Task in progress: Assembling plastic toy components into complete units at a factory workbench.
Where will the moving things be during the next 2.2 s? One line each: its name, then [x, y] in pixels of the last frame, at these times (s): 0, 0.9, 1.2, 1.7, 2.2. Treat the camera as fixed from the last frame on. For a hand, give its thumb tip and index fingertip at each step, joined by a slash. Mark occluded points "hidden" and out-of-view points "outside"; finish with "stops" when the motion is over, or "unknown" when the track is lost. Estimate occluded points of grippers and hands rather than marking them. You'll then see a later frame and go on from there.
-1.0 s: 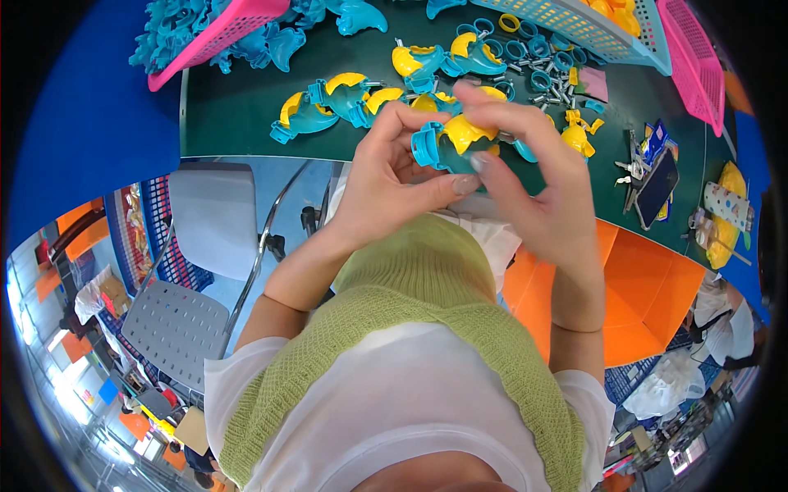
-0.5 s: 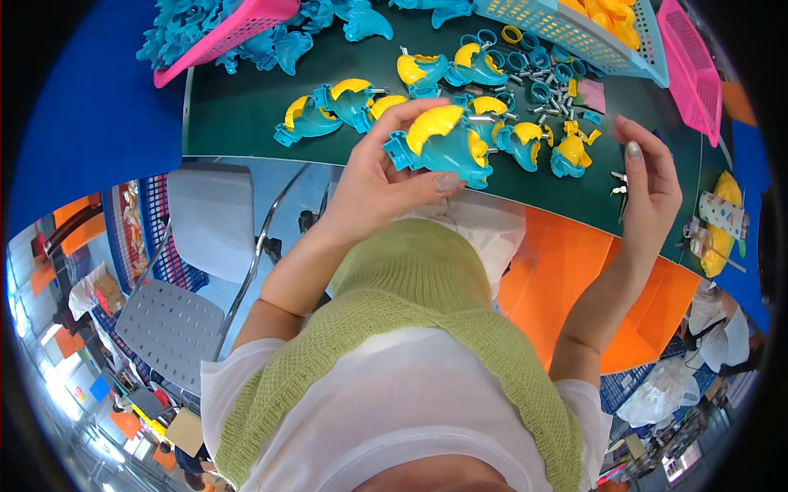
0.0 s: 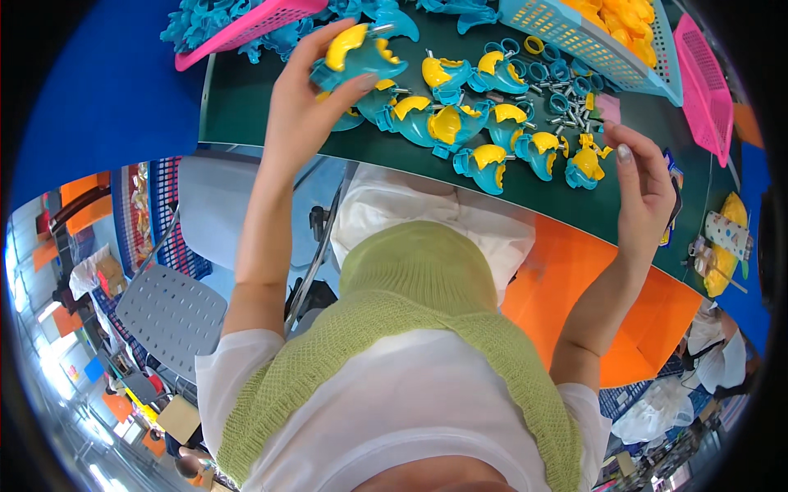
teal toy shell with yellow insert: [358, 58] [401, 67] stops
plain teal plastic shell: [395, 20] [395, 20] [402, 20] [445, 83] [478, 144]
left hand: [368, 78]/[343, 26] [397, 40]/[396, 6] [393, 29]/[407, 13] [401, 42]/[447, 48] [473, 172]/[460, 90]
right hand: [623, 150]/[617, 133] [630, 160]/[624, 145] [628, 160]/[623, 143] [607, 117]/[603, 103] [544, 87]/[545, 79]

